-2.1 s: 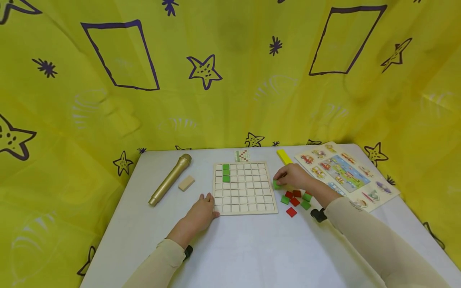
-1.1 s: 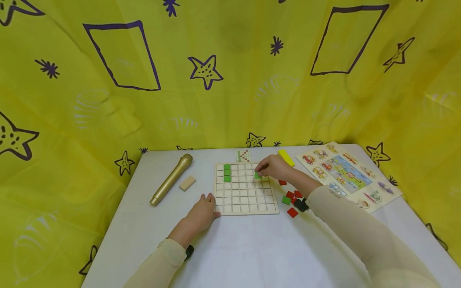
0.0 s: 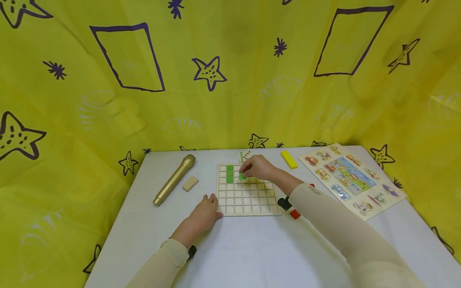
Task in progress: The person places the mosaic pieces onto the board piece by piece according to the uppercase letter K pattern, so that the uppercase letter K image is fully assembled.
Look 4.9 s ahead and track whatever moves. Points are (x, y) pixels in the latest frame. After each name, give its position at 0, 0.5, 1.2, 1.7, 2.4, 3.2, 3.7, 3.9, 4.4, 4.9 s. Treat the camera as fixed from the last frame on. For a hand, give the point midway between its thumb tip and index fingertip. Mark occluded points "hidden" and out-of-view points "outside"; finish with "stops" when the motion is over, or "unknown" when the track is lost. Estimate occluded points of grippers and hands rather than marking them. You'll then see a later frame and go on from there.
green square mosaic tile: (243, 176) (238, 178) (233, 184) (230, 186) stops
right hand: (244, 175) (239, 178) (235, 181) (232, 184) (231, 186) (234, 182) (238, 179) (240, 178) (244, 176) (253, 175)

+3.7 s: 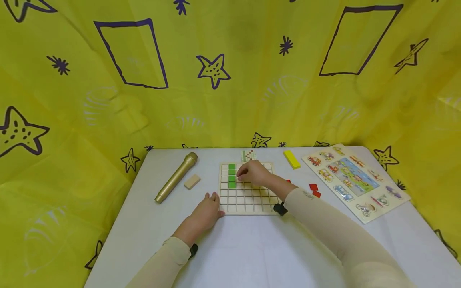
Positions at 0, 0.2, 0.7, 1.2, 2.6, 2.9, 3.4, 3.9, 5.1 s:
right hand: (240, 178) (242, 177) (247, 175) (256, 174) (278, 183) (282, 186) (288, 191) (291, 198) (292, 202)

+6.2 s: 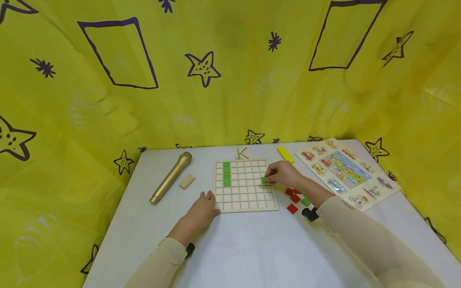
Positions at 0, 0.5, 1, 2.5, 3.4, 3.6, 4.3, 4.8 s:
green square mosaic tile: (265, 181) (257, 179) (248, 180) (230, 186) (227, 190) stops
right hand: (269, 180) (261, 179) (252, 180) (234, 185) (231, 189) (231, 190) (231, 190) (238, 184)

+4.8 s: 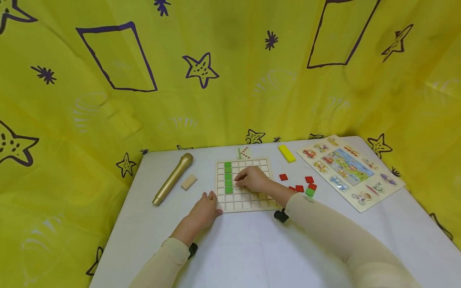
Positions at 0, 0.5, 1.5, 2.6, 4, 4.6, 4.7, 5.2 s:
right hand: (239, 184) (248, 176) (269, 171) (294, 173) (311, 192) (312, 194) (312, 194) (310, 190)

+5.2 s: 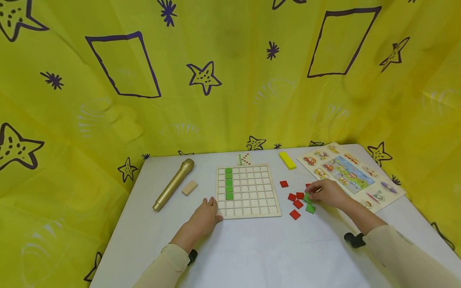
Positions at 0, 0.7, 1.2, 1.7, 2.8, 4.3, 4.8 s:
green square mosaic tile: (307, 198) (281, 186) (261, 185) (248, 188) (230, 202) stops
right hand: (311, 197) (284, 184) (264, 183) (250, 187) (232, 200) (243, 194) (259, 190)

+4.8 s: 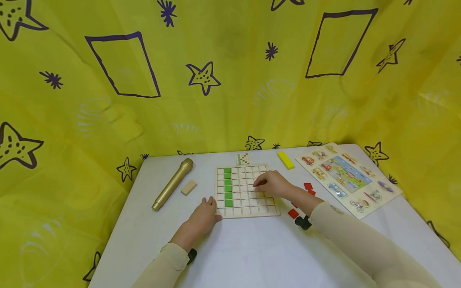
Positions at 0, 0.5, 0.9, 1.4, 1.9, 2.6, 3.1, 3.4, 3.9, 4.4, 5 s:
green square mosaic tile: (308, 207) (308, 207) (308, 207) (308, 207) (308, 207) (308, 207) (306, 207) (302, 200) (285, 194) (267, 191) (252, 193)
right hand: (258, 189) (273, 188) (284, 189) (295, 194) (306, 200) (310, 208) (309, 207) (304, 200) (287, 191) (269, 189) (254, 191)

